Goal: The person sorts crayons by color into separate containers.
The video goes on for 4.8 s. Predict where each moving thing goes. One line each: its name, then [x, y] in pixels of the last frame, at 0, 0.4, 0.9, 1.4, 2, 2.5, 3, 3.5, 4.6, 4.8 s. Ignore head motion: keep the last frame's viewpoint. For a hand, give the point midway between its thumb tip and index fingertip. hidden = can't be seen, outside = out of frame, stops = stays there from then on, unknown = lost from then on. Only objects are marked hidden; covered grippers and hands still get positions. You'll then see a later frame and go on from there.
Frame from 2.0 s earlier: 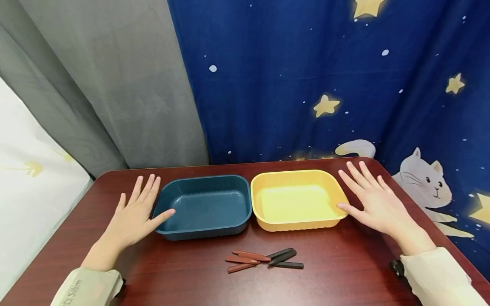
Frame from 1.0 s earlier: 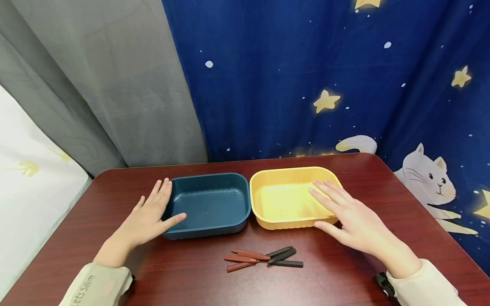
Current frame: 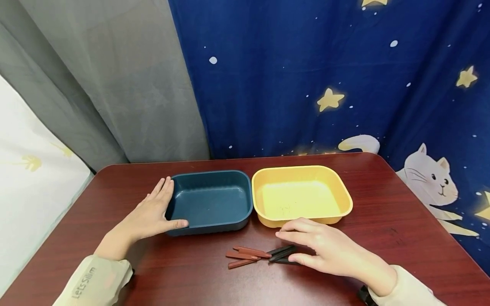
black crayon: [283, 254] [283, 254] [281, 255] [280, 254] [263, 244] [245, 234] [228, 217] [216, 212] [217, 221] [217, 221]
right hand: [278, 249] [275, 259] [277, 260] [277, 257] [259, 248] [236, 236] [222, 219] [210, 213] [217, 211] [222, 209]

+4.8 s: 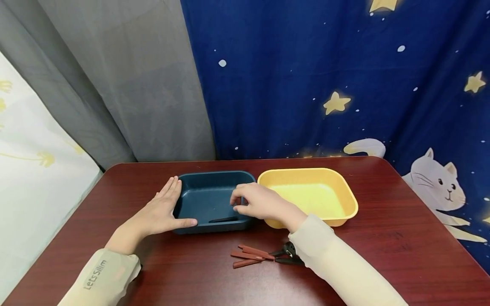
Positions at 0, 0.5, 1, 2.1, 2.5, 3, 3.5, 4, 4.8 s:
black crayon: [281, 250] [281, 250] [281, 250] [281, 251] [281, 252] [281, 253] [273, 250] [258, 242] [237, 218]
right hand: [228, 208] [241, 211] [257, 225] [273, 256] [275, 255] [275, 255] [268, 253] [253, 244] [230, 219]

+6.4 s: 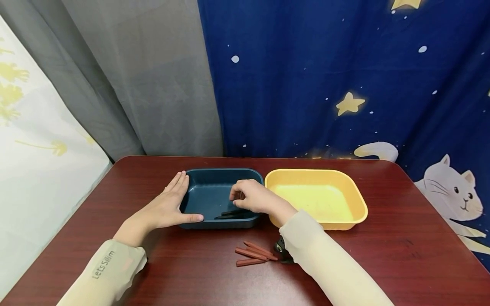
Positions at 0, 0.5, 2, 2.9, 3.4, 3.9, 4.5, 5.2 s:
black crayon: [297, 263] [297, 263] [297, 263] [297, 263] [299, 262] [300, 264] [294, 263] [275, 254]
right hand: [227, 202] [233, 200] [289, 236] [292, 257] [296, 265] [301, 268] [297, 262] [278, 254]

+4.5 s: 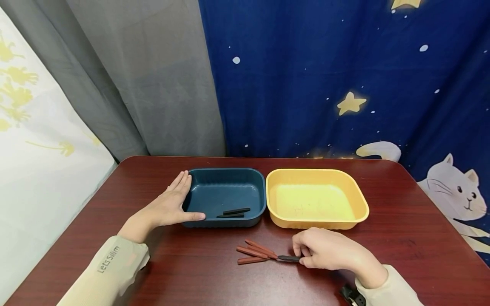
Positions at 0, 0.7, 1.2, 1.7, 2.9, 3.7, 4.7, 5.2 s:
black crayon: [292, 259] [273, 250] [259, 241] [245, 228] [229, 202] [228, 205] [229, 197] [229, 197]
right hand: [298, 260] [278, 252] [265, 243] [248, 229] [228, 204] [227, 204] [251, 203] [282, 204]

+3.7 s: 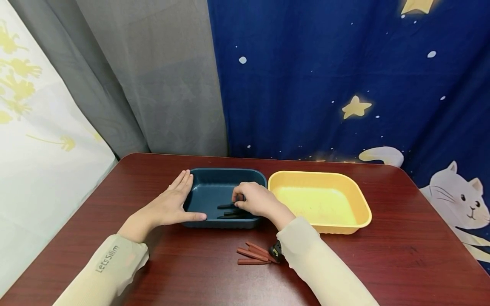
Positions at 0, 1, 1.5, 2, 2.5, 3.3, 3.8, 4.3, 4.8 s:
right hand: [229, 205] [254, 204] [285, 206] [322, 206] [342, 199] stops

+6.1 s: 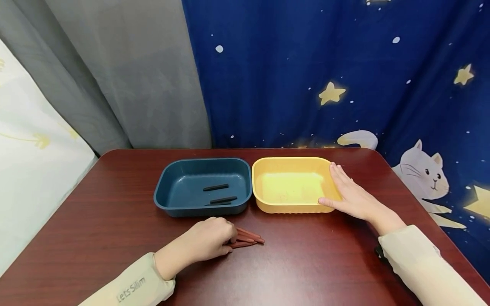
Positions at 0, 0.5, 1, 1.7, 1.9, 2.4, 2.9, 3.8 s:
reddish-brown crayon: [240, 245] [239, 247] [248, 239] [270, 212] [276, 204] [287, 196] [285, 193] [284, 200]
left hand: [224, 249] [221, 248] [231, 241] [254, 215] [260, 208] [271, 200] stops

